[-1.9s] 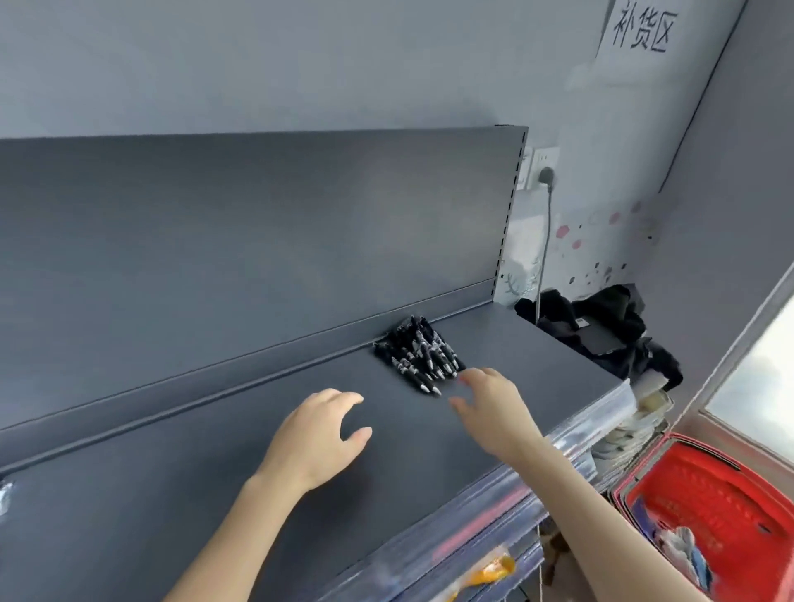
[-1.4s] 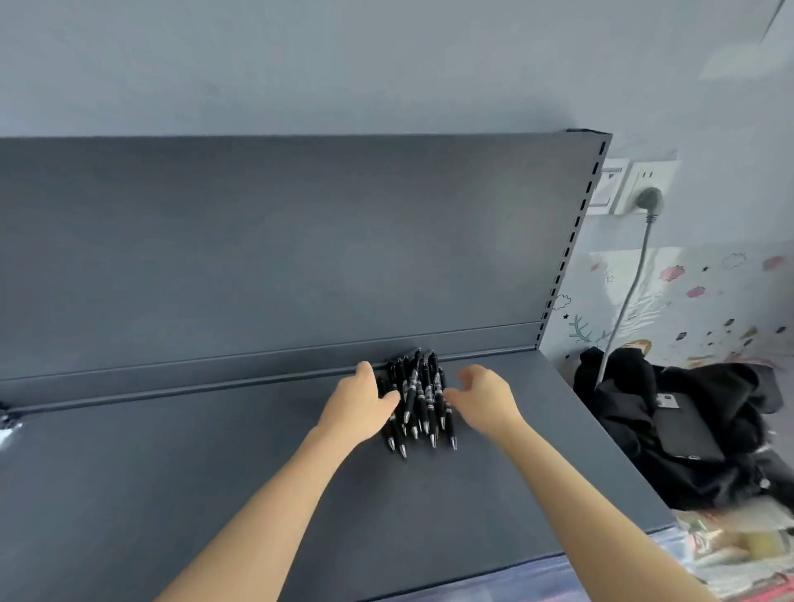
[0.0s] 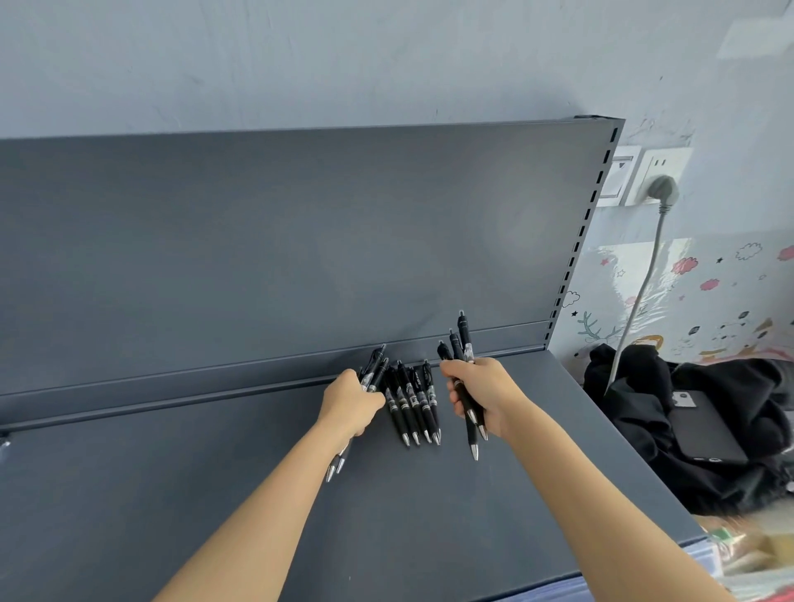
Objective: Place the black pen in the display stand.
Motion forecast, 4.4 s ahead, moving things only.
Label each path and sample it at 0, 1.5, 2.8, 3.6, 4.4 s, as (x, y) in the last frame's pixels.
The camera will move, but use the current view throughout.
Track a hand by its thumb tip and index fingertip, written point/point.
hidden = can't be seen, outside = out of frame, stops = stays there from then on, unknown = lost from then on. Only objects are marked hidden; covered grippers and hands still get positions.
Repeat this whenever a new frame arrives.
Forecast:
bunch of black pens: (357, 410) outside outside outside outside
bunch of black pens: (468, 385) outside outside outside outside
left hand: (369, 401)/(360, 391) outside outside outside outside
right hand: (441, 370)/(449, 376) outside outside outside outside

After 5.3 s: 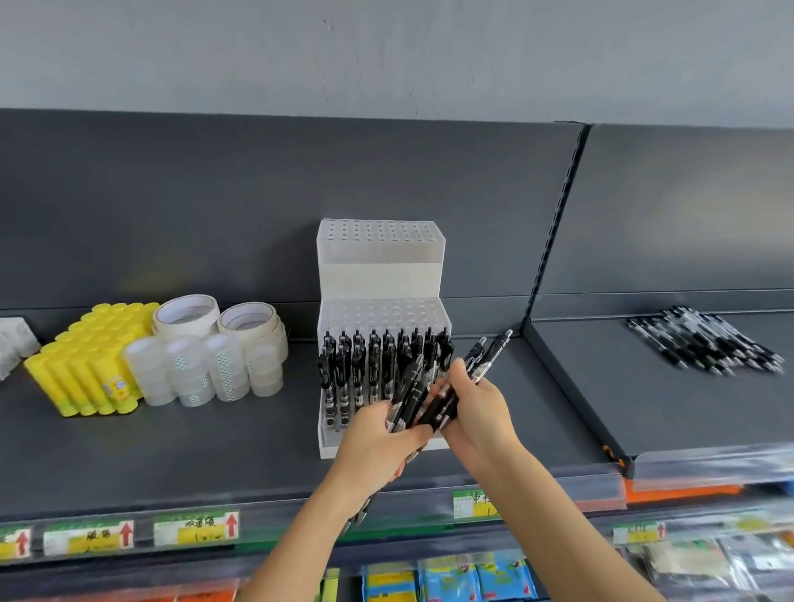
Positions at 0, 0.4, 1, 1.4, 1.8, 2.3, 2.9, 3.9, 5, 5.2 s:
bunch of black pens: (395, 422) (389, 414) (356, 416) (349, 419) (352, 418) (361, 414) (353, 418) (363, 415) (321, 458) (294, 463)
bunch of black pens: (464, 382) (477, 383) (472, 341) (441, 353) (443, 359) (477, 330) (430, 344) hidden hidden hidden
left hand: (430, 426)/(415, 428) (410, 429)/(388, 435) (377, 432)/(364, 439) (367, 435)/(355, 441) (371, 434)/(359, 440) (380, 427)/(369, 433) (376, 433)/(364, 436) (382, 425)/(369, 436) (361, 441)/(355, 424) (331, 436)/(327, 438)
right hand: (449, 361)/(446, 376) (461, 371)/(464, 389) (450, 336)/(460, 357) (429, 360)/(438, 379) (427, 363)/(442, 388) (461, 313)/(466, 342) (431, 365)/(449, 363) (459, 365)/(465, 374) (350, 418)/(363, 427) (353, 379)/(362, 387)

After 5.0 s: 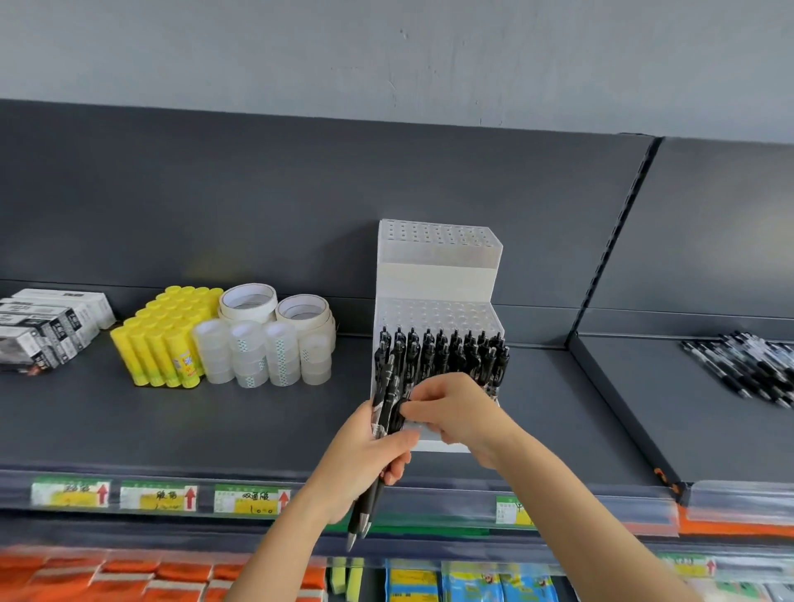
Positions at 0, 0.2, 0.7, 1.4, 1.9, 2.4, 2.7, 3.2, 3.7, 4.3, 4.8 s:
bunch of black pens: (376, 447) (350, 449) (317, 454) (341, 439) (340, 403) (333, 410) (336, 411) (359, 401) hidden hidden hidden
black pen: (399, 403) (403, 391) (392, 373) hidden hidden hidden hidden hidden hidden hidden hidden
black pen: hidden hidden hidden (365, 418) (404, 371) (398, 376) (396, 381) hidden hidden hidden hidden
black pen: hidden hidden hidden hidden hidden hidden hidden (399, 402) (421, 375) hidden hidden
black pen: hidden hidden hidden hidden hidden hidden hidden hidden (353, 389) (410, 390) (437, 375)
left hand: (416, 434)/(409, 418) (387, 427)/(381, 428) (336, 411)/(336, 425) (357, 413)/(370, 423) (353, 410)/(364, 402) (344, 421)/(353, 411) (349, 421)/(356, 411) (376, 404)/(383, 406) (352, 400)/(360, 415) (404, 413)/(410, 408) (396, 430)/(387, 399)
right hand: (406, 411)/(419, 421) (410, 375)/(420, 383) (390, 353)/(396, 358) (378, 387)/(371, 385) (411, 343)/(418, 341) (405, 351)/(414, 352) (397, 368)/(405, 361) (421, 375)/(419, 371) (427, 357)/(432, 360) (412, 391)/(417, 394) (447, 356)/(448, 356)

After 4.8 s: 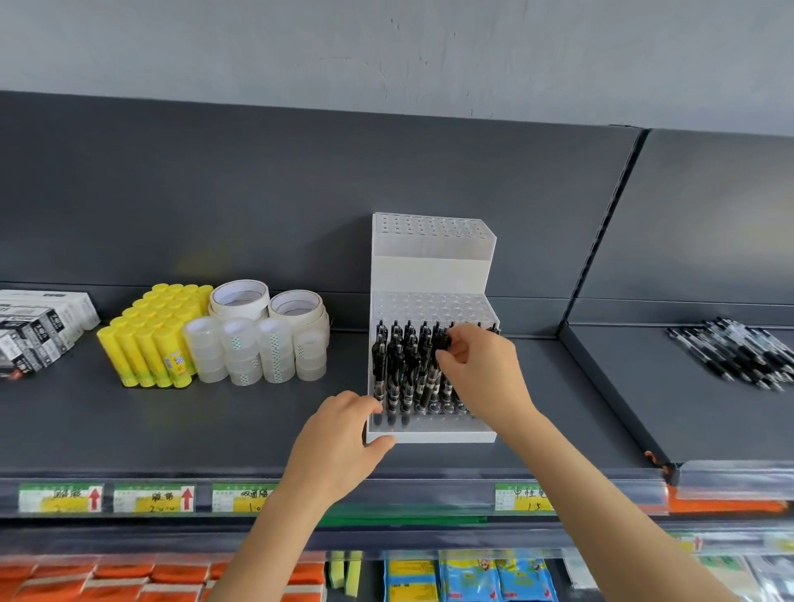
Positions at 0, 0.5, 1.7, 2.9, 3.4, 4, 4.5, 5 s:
left hand: (396, 423)/(385, 392) (395, 433)/(390, 403) outside outside outside outside outside outside
right hand: (445, 348)/(445, 347) (433, 369)/(433, 367) outside outside outside outside outside outside

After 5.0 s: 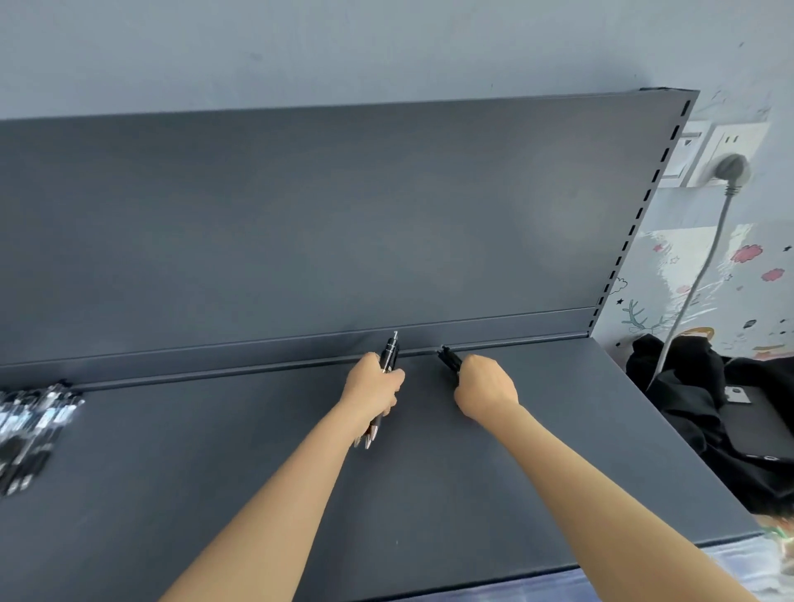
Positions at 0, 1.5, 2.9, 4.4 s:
bunch of black pens: (380, 389) outside outside outside
bunch of black pens: (457, 367) outside outside outside
left hand: (395, 378)/(388, 372) outside outside outside
right hand: (475, 387)/(471, 387) outside outside outside

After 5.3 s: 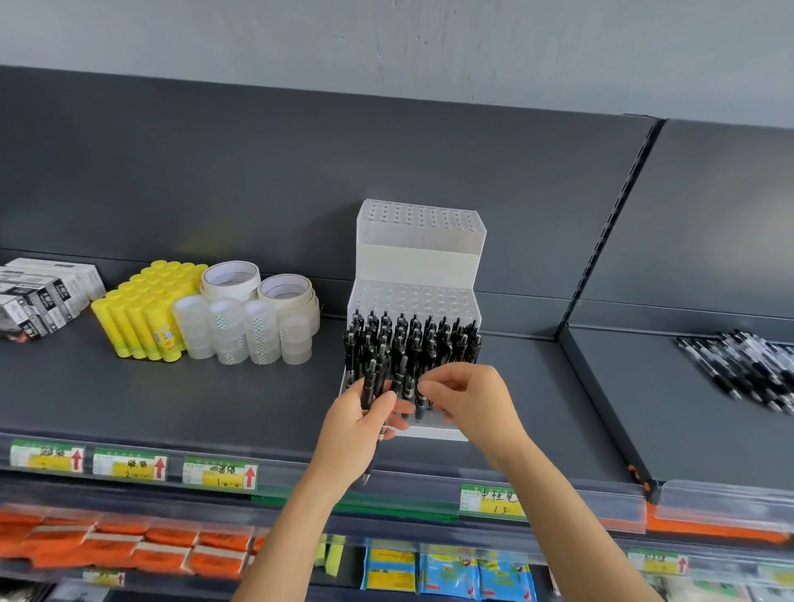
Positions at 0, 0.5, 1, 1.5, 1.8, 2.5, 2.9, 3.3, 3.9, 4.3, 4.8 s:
bunch of black pens: (380, 387) (387, 381) (387, 389) (410, 395) (417, 392) hidden hidden hidden hidden hidden hidden
black pen: (408, 391) (460, 359) (441, 372) hidden hidden hidden hidden hidden hidden hidden hidden
black pen: hidden hidden hidden (434, 381) (454, 382) (458, 368) hidden hidden hidden hidden hidden
black pen: hidden hidden hidden hidden hidden (402, 391) (437, 386) (473, 372) stops
left hand: (389, 392)/(400, 388) (403, 383)/(397, 398) (395, 398)/(397, 406) (426, 398)/(437, 405) (439, 388)/(441, 402) (415, 398)/(413, 412) (435, 405)/(440, 412) (456, 415)/(455, 391) (441, 429)/(434, 387) (457, 445)/(450, 399) (589, 446)/(573, 407)
right hand: (423, 383)/(418, 386) (470, 327)/(477, 331) (443, 356)/(450, 349) (442, 368)/(442, 361) (470, 350)/(471, 346) (467, 355)/(465, 348) (460, 366)/(462, 366) (486, 351)/(488, 346) (483, 362)/(481, 358) (488, 378)/(498, 355) (637, 423)/(639, 399)

